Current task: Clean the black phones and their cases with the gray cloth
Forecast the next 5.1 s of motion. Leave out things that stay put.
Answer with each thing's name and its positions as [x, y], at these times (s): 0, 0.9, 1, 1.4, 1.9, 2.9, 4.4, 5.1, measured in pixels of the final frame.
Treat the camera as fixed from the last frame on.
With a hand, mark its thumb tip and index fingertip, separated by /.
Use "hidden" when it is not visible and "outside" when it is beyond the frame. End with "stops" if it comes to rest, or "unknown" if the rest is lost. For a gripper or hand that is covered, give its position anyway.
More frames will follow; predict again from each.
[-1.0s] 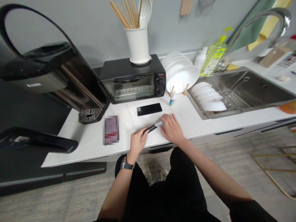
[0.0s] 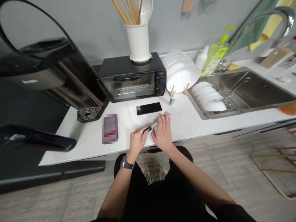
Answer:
black phone: [153, 126] [157, 123] [158, 123] [154, 126] [154, 126] [159, 123] [159, 124] [153, 120]
gray cloth: [157, 122] [146, 128] [146, 129] [163, 119] [160, 122] [146, 129] [143, 130] [158, 107]
left hand: [146, 131]/[149, 129] [144, 132]/[146, 134] [143, 132]/[146, 135] [148, 130]/[150, 128] [147, 130]/[149, 128] [145, 131]/[147, 134] [145, 130]/[145, 133] [153, 120]/[153, 122]
right hand: [154, 130]/[155, 117] [144, 141]/[140, 127] [147, 140]/[141, 128] [158, 127]/[159, 114] [160, 127]/[159, 117] [146, 137]/[146, 124] [151, 134]/[144, 124] [164, 113]/[158, 105]

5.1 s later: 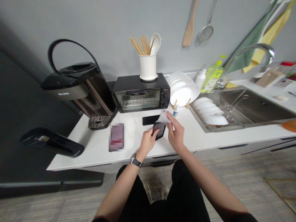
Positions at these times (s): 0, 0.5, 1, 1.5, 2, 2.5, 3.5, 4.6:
black phone: [159, 130] [159, 133] [156, 134] [154, 135] [157, 136] stops
gray cloth: [164, 118] [156, 127] [150, 133] [154, 130] [156, 127] [151, 132] [155, 133] [155, 128]
left hand: [158, 130]/[158, 132] [157, 131]/[159, 131] [157, 131]/[158, 135] [157, 130]/[156, 136] [156, 131]/[155, 136] [154, 132]/[153, 138] [155, 133]/[155, 137] [154, 132]/[156, 135]
right hand: [169, 124]/[164, 116] [158, 127]/[155, 122] [152, 131]/[147, 126] [155, 124]/[155, 125] [150, 126]/[155, 122] [149, 130]/[145, 130] [151, 131]/[148, 125] [151, 127]/[155, 122]

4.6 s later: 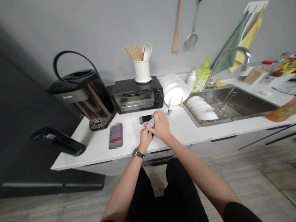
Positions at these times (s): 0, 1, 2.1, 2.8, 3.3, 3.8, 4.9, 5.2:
gray cloth: [150, 123] [149, 127] [153, 124] [150, 123] [147, 127] [145, 128] [147, 122] [148, 123]
right hand: [146, 123]/[149, 118] [152, 122]/[148, 113] [154, 123]/[151, 117] [146, 120]/[152, 120] [144, 125]/[145, 118] [144, 126]/[143, 126] [143, 121]/[149, 117] [143, 123]/[149, 117]

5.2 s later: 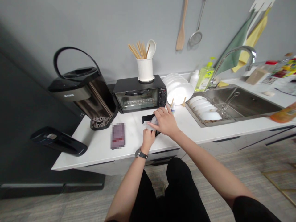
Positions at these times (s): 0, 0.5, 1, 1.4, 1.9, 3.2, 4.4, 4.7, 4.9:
gray cloth: [152, 123] [154, 124] [151, 125] [168, 122] [148, 136] [147, 136] [161, 127] [150, 132] [163, 124]
right hand: [147, 122]/[153, 117] [149, 124]/[156, 115] [149, 123]/[150, 122] [173, 117]/[170, 125] [150, 135]/[147, 129] [150, 134]/[147, 128] [163, 124]/[159, 121] [156, 130]/[151, 127] [165, 123]/[161, 121]

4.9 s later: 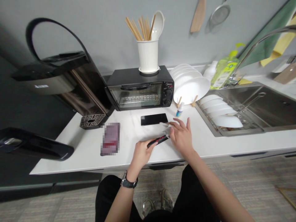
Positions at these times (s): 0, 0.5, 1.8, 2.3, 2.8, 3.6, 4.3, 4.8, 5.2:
black phone: [160, 140] [165, 138] [159, 140] [160, 139] [164, 137] [163, 139] [165, 139] [167, 131] hidden
gray cloth: [166, 130] [145, 142] [168, 126] [159, 134] [143, 143] [151, 139] [179, 128] [142, 144] [176, 145]
left hand: [156, 142]/[159, 140] [149, 146]/[152, 150] [156, 142]/[158, 141] [154, 142]/[157, 144] [151, 144]/[153, 148] [152, 145]/[156, 146] [165, 138]/[166, 132] [163, 137]/[161, 130] unknown
right hand: [170, 128]/[164, 125] [145, 146]/[142, 138] [172, 127]/[166, 124] [162, 133]/[157, 128] [146, 145]/[141, 138] [158, 139]/[153, 134] [185, 131]/[170, 122] [149, 147]/[141, 138] [186, 146]/[169, 128]

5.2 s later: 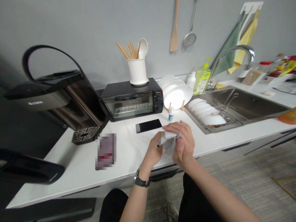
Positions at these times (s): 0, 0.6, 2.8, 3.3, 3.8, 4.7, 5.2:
gray cloth: [169, 141] [156, 143] [144, 140] [143, 140] [146, 138] [143, 141] [148, 140]
right hand: [177, 140]/[161, 127] [151, 143]/[149, 136] [146, 143]/[144, 136] [145, 141]/[145, 136] [145, 139]/[146, 133] [142, 141]/[141, 138] [145, 143]/[145, 141]

